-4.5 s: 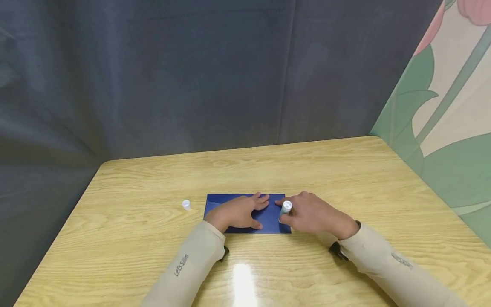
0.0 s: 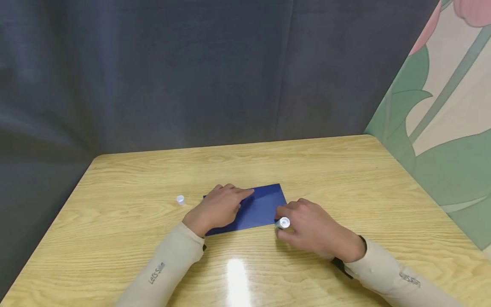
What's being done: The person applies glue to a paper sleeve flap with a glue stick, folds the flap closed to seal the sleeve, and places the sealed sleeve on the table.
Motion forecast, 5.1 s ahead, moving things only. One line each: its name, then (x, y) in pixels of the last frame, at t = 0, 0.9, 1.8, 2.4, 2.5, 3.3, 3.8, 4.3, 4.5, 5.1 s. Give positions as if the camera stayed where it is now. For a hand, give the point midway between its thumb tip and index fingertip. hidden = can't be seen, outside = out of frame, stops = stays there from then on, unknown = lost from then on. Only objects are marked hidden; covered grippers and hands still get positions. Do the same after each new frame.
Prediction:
green and white glue stick: (282, 223) (280, 227) (279, 229) (278, 230) (278, 230) (275, 229) (274, 228) (270, 230) (267, 235) (265, 235)
left hand: (253, 200) (248, 214) (248, 214) (248, 214) (248, 214) (246, 227) (247, 241) (260, 233) (263, 236) (263, 240)
right hand: (285, 226) (284, 230) (283, 231) (283, 232) (282, 233) (277, 232) (277, 232) (271, 237) (268, 242) (267, 240)

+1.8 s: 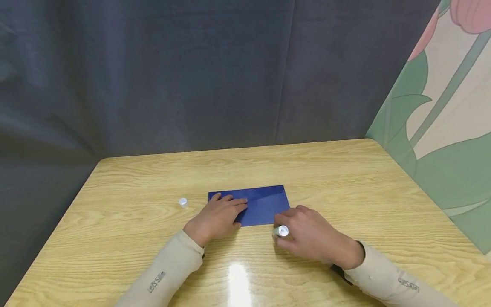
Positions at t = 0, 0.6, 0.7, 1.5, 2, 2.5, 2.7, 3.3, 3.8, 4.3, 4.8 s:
green and white glue stick: (280, 231) (279, 232) (279, 232) (276, 231) (275, 230) (271, 232) (268, 236) (266, 237) (262, 229) stops
left hand: (250, 216) (250, 217) (250, 217) (247, 229) (248, 243) (261, 235) (264, 238) (264, 242) (259, 234) stops
right hand: (284, 234) (284, 235) (284, 235) (278, 235) (278, 234) (272, 239) (269, 244) (268, 242) (272, 231) stops

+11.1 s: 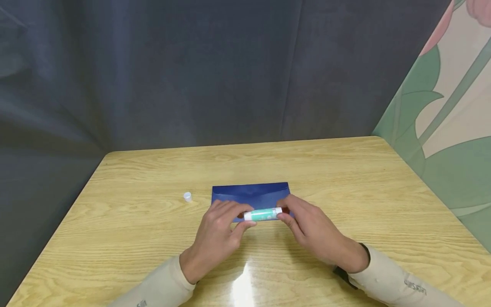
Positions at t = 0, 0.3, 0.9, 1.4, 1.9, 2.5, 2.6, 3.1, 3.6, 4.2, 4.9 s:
right hand: (283, 215) (282, 213) (281, 215) (280, 216) (275, 220) (272, 223) (272, 223) (274, 222) stops

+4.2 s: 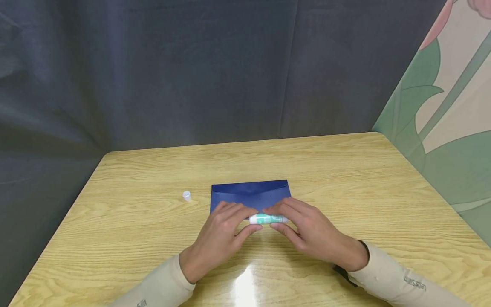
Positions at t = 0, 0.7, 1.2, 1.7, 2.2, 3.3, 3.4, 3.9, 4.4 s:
small white glue cap: (187, 195) (187, 195) (187, 195) (187, 195) (188, 197) (190, 203) (191, 202) (196, 201) (213, 209)
left hand: (266, 223) (263, 222) (237, 203) (201, 195) (193, 196) (198, 206) (199, 205) (204, 204) (221, 213)

